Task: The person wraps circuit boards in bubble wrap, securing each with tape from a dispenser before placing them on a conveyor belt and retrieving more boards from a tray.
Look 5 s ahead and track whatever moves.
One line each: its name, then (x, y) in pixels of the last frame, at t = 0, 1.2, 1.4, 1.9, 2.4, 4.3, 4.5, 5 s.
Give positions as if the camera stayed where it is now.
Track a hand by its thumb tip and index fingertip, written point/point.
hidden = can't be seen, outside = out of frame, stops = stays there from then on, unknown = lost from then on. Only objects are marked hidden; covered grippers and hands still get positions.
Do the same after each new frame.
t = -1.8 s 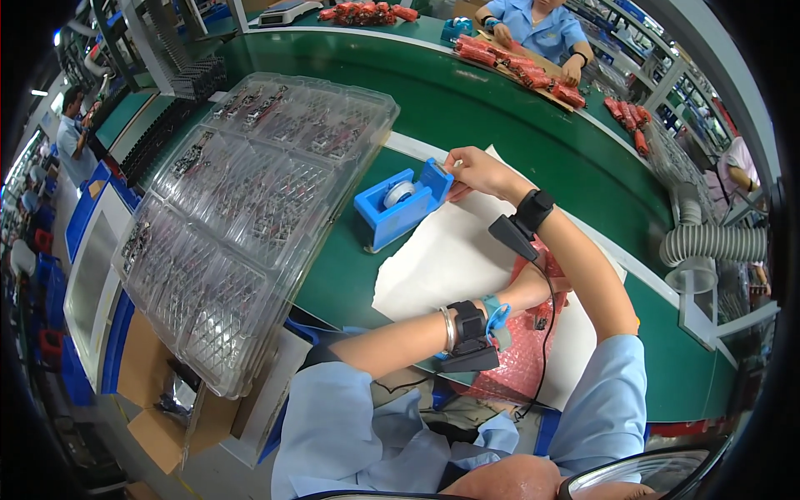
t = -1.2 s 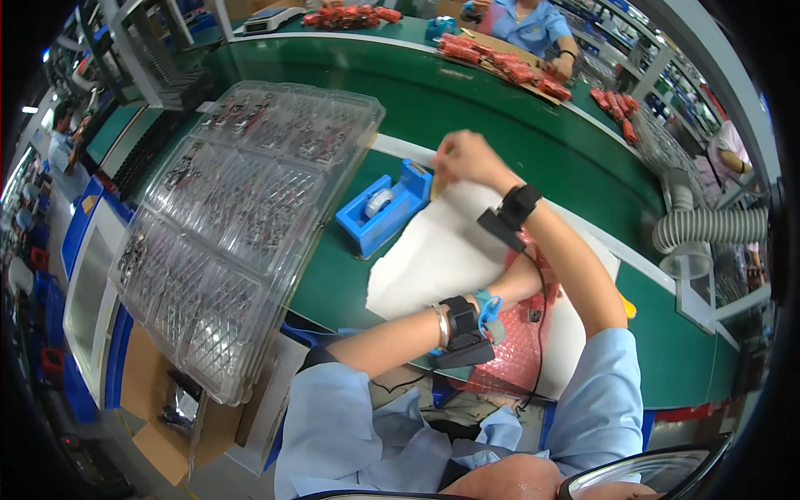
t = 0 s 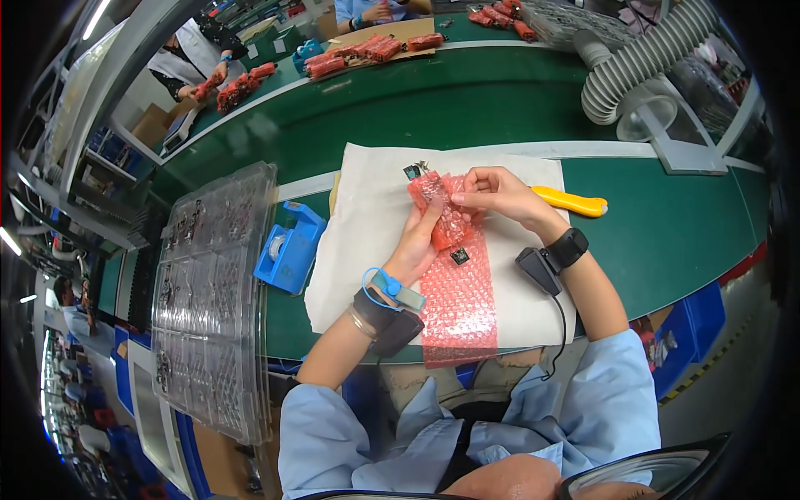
pink bubble-wrapped bundle of circuit boards: (440, 210) (433, 222) (430, 219) (430, 220) (403, 201) (257, 149) stops
piece of clear tape: (450, 195) (454, 208) (446, 210) (438, 214) hidden hidden hidden hidden
pink bubble wrap strip: (459, 287) (459, 287) (459, 287) (459, 287) (459, 287) (461, 261) (458, 257) (465, 256)
left hand: (434, 194)/(448, 183) (442, 214)/(448, 203) (439, 215)/(445, 208) (435, 209)/(452, 201) (387, 174)/(398, 173) (173, 223)/(177, 238) (156, 316)/(157, 320) (177, 366)/(167, 364)
right hand: (454, 198)/(466, 199) (462, 203)/(461, 208) (457, 207)/(456, 211) (446, 209)/(465, 209) (461, 268)/(458, 235) (495, 265)/(472, 217) (494, 258)/(469, 215) (495, 253)/(473, 213)

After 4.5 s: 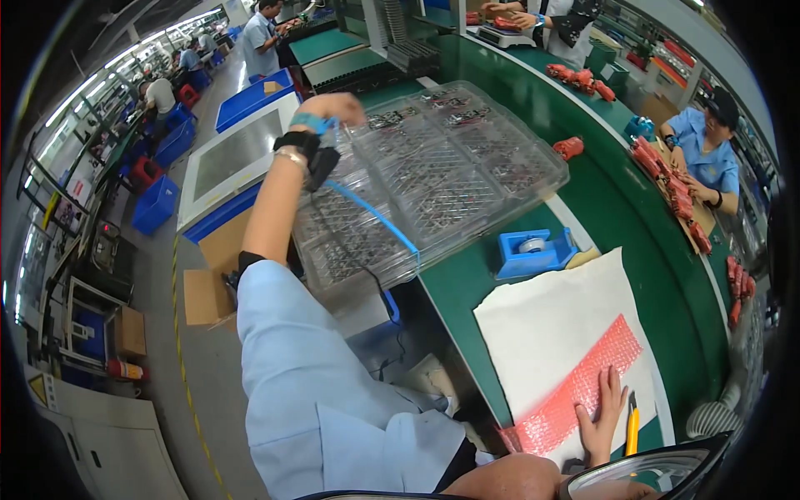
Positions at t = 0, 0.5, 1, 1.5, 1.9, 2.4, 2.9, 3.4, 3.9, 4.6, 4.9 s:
pink bubble wrap strip: (578, 387) (577, 391) (576, 394) (578, 396) (579, 398) (580, 384) (580, 385) (578, 390) (588, 395) (587, 409) (589, 409)
pair of narrow circuit boards: hidden (311, 156) (345, 110) (597, 282) (575, 296) stops
narrow black circuit board with wire: hidden hidden hidden hidden hidden hidden hidden hidden (577, 188) (596, 277) (609, 244)
narrow black circuit board with wire: hidden hidden hidden hidden hidden hidden hidden hidden hidden (610, 314) (599, 327)
left hand: (362, 121)/(356, 122) (316, 160)/(309, 146) (347, 121)/(343, 124) (582, 298)/(574, 281) (591, 259)/(577, 241) (482, 123)/(472, 114) (436, 94)/(426, 83) (389, 131)/(380, 116) (558, 207)/(546, 185) (594, 281)/(580, 263) (602, 254)/(592, 235)

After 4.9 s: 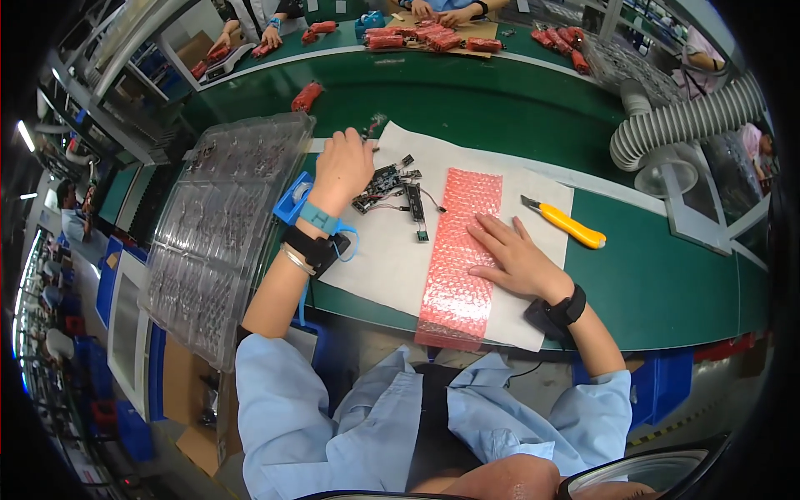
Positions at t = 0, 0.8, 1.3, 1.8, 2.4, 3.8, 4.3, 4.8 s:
pink bubble wrap strip: (461, 256) (468, 264) (459, 280) (459, 280) (460, 280) (463, 276) (489, 279) (486, 278)
narrow black circuit board with wire: (370, 131) (393, 165) (467, 204) (470, 195) (461, 203) (456, 209) (480, 204) (481, 210)
left hand: (371, 143)/(351, 139) (399, 183)/(374, 174) (465, 219)/(478, 192) (468, 209)/(465, 192) (452, 214)/(450, 198) (452, 302)/(451, 257) (473, 285)/(473, 245) (469, 292)/(469, 248)
right hand: (474, 273)/(472, 226) (481, 289)/(474, 241) (474, 303)/(462, 257) unknown

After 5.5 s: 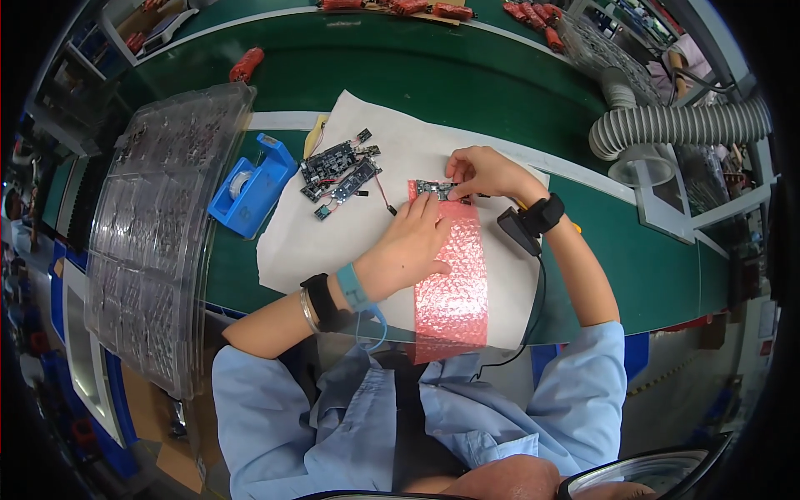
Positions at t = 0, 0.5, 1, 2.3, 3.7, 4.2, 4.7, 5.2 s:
pink bubble wrap strip: (451, 271) (442, 272) (424, 272) (421, 275) (419, 272) (412, 271) (407, 272) (420, 277)
narrow black circuit board with wire: (436, 190) (438, 189) (442, 197) (435, 216) (438, 208) hidden hidden hidden
narrow black circuit board with wire: (352, 182) (352, 182) (352, 182) (352, 182) (352, 177) (403, 201) (414, 205) (435, 213)
left hand: (444, 266)/(442, 221) (430, 194)/(425, 180) (426, 200)/(423, 189) (420, 263)/(413, 221) (346, 194)/(339, 175) (383, 194)/(389, 188) (395, 199)/(404, 195) (405, 204)/(414, 196)
right hand: (449, 194)/(452, 182) (454, 198)/(455, 186) (466, 207)/(466, 197) (451, 223)/(455, 212) (434, 246)/(440, 216) (425, 256)/(435, 223) (422, 263)/(432, 225) (463, 244)/(460, 222)

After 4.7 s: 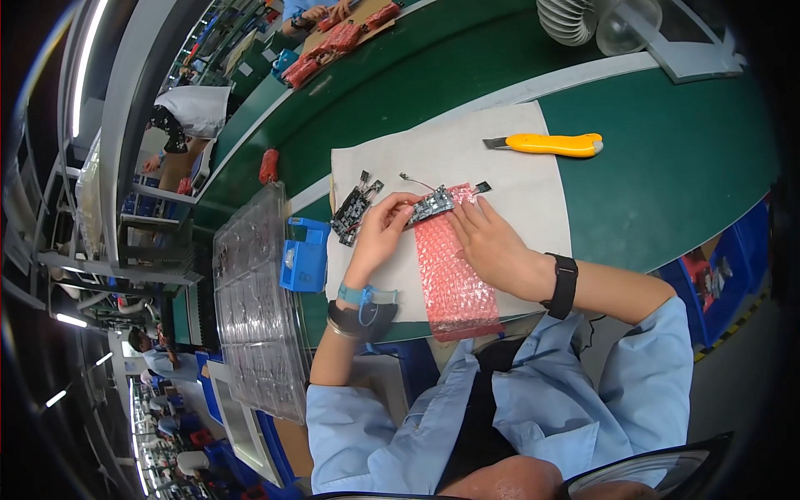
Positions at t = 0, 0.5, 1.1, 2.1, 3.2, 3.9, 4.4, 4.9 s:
left hand: (411, 209)/(420, 202) (420, 209)/(426, 198) (417, 200)/(419, 200) (438, 179)/(447, 171) (438, 206)/(435, 198) (441, 226)/(435, 204) (447, 243)/(436, 226) (441, 234)/(441, 220)
right hand: (464, 251)/(456, 213) (479, 220)/(468, 200) (465, 212)/(463, 192) (465, 209)/(472, 191) (462, 194)/(463, 175) (460, 215)/(454, 200) (457, 235)/(454, 224) (467, 225)/(462, 212)

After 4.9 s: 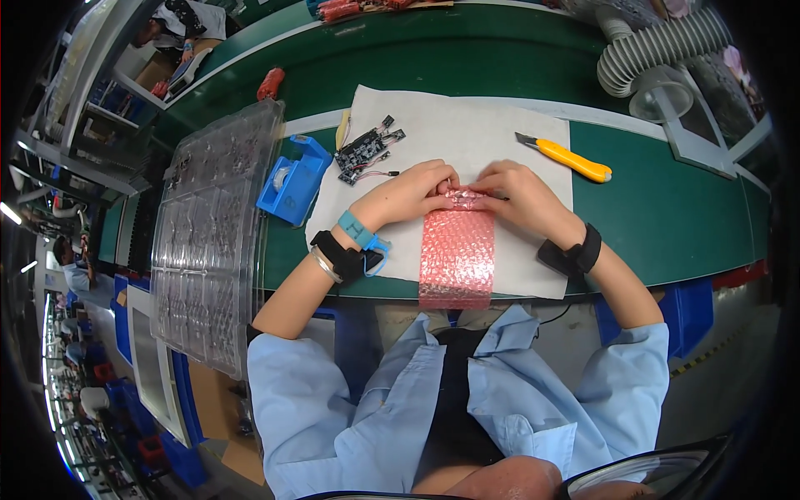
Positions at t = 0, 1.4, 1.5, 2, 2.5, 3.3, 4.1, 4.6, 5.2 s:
narrow black circuit board with wire: (359, 145) (359, 129) (358, 125) (349, 104) (374, 110) (439, 183) (445, 184) (460, 194) (463, 195)
left hand: (450, 203)/(453, 189) (360, 128)/(351, 128) (357, 119)/(348, 120) (348, 94)/(339, 95) (365, 95)/(360, 88) (425, 190)/(432, 172) (442, 206)/(432, 183) (447, 208)/(455, 187) (448, 207)/(457, 181)

